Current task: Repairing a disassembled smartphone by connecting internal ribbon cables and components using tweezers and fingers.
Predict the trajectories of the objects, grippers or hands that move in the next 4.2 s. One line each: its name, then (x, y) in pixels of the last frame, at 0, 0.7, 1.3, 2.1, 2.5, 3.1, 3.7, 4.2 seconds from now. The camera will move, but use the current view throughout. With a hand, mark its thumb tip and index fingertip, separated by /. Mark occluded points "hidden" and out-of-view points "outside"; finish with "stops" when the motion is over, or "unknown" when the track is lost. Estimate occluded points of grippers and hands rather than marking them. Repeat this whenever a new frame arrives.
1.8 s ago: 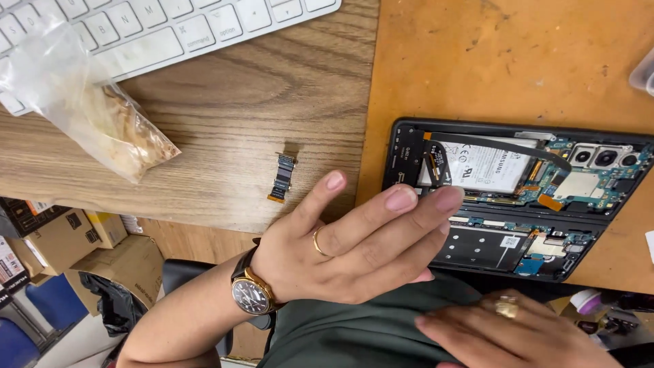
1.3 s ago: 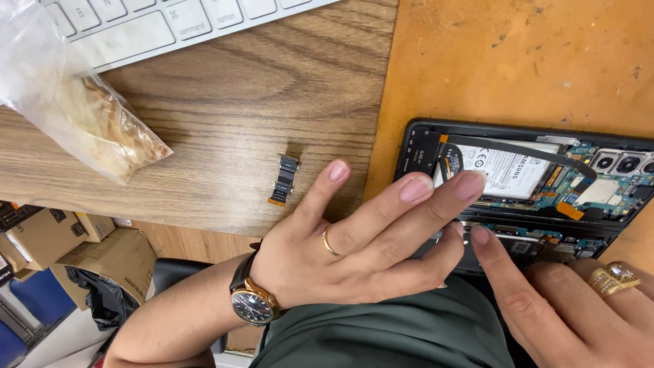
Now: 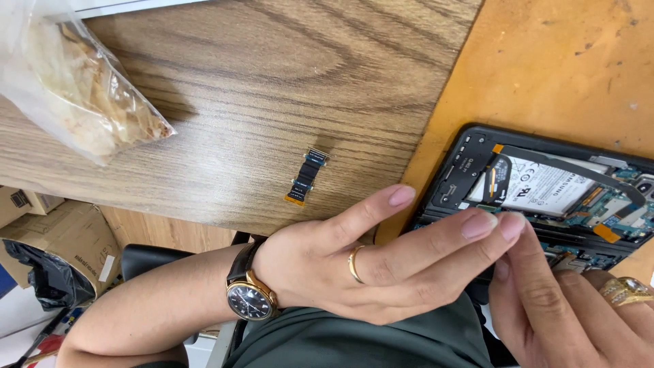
left hand: (466, 284)/(512, 229) (507, 367)/(528, 295) outside outside/(565, 303) (522, 338)/(531, 259) (516, 320)/(525, 246) (530, 329)/(553, 238) (542, 316)/(534, 246)
right hand: (510, 254)/(515, 217) (529, 287)/(535, 250) (569, 358)/(614, 311) outside (591, 266)/(590, 226) (563, 271)/(569, 218) (579, 267)/(580, 234) (564, 275)/(559, 240)

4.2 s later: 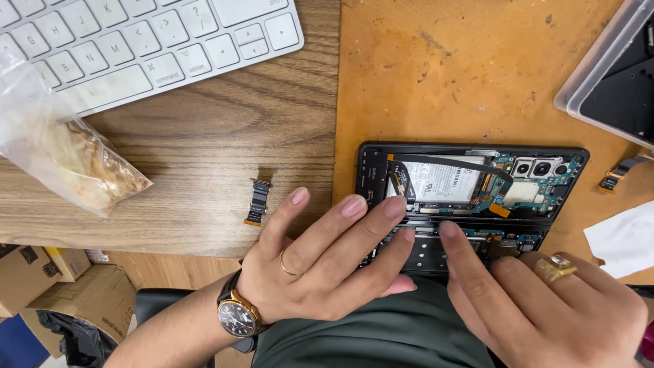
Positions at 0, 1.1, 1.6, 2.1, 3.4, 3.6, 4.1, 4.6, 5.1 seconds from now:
left hand: (418, 289)/(406, 233) (427, 312)/(416, 238) (444, 312)/(441, 243) outside/(511, 319) (437, 346)/(435, 233) (437, 333)/(428, 230) (429, 348)/(408, 225) (423, 347)/(400, 225) (413, 330)/(399, 214)
right hand: (455, 255)/(444, 227) (450, 278)/(434, 242) (509, 285)/(509, 258) (498, 329)/(497, 301) (459, 269)/(450, 236) (459, 256)/(441, 222) (454, 253)/(436, 225) (427, 289)/(417, 247) (412, 278)/(403, 242)

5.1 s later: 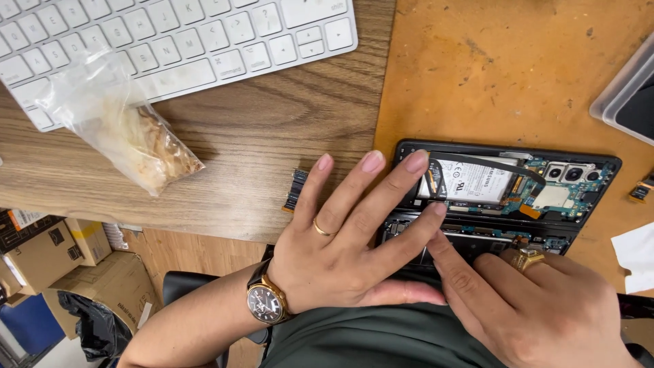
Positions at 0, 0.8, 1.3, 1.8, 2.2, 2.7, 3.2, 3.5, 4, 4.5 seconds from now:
long black ribbon cable with orange ends: (497, 166) (496, 173) (495, 164) (494, 168) (500, 169) (496, 170) (498, 173) (507, 176) (512, 175) (522, 175)
left hand: (449, 311)/(439, 207) (489, 309)/(486, 216) (546, 286)/(551, 170) (551, 274)/(552, 163) (545, 280)/(548, 177) (522, 278)/(536, 190) (512, 292)/(524, 186) (521, 279)/(525, 182) (533, 280)/(516, 190) (533, 262)/(526, 185)
right hand: (444, 270)/(436, 237) (564, 260)/(571, 214) (550, 244)/(557, 207) (535, 230)/(538, 192) (547, 229)/(540, 194) (553, 235)/(543, 200) (547, 233)/(541, 200) (540, 243)/(533, 203) (531, 226)/(522, 196) (563, 235)/(543, 198)

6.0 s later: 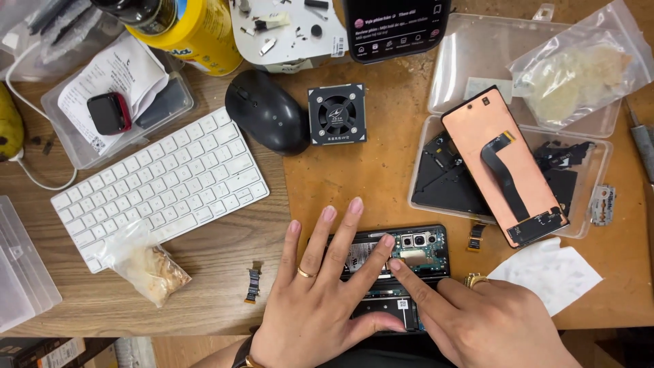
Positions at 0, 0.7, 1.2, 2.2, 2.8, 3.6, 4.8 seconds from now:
left hand: (410, 332)/(393, 237) (373, 323)/(364, 255) (312, 320)/(292, 266) (300, 325)/(283, 281) (319, 323)/(298, 276) (315, 321)/(297, 276) (312, 325)/(294, 280)
right hand: (420, 301)/(398, 265) (432, 292)/(401, 255) (435, 284)/(402, 254) (434, 295)/(409, 261) (451, 296)/(423, 263) (428, 311)/(415, 262) (435, 298)/(416, 263)

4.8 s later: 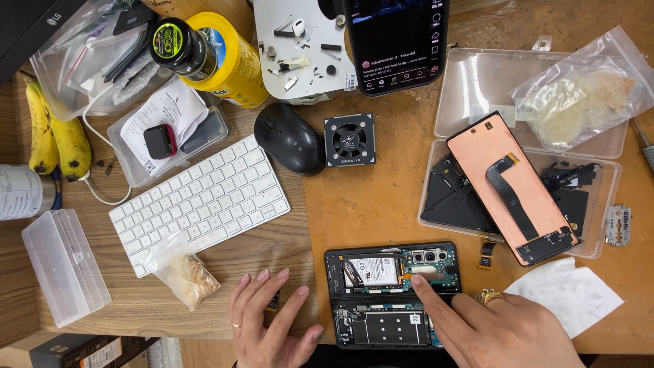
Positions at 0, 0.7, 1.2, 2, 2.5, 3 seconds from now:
left hand: (318, 331)/(304, 289) (319, 329)/(305, 289) (316, 329)/(301, 289) (306, 316)/(294, 282) stops
right hand: (438, 314)/(418, 278) (441, 316)/(420, 280) (440, 320)/(419, 284) (412, 289)/(384, 264) (431, 313)/(408, 291) (428, 309)/(405, 289)

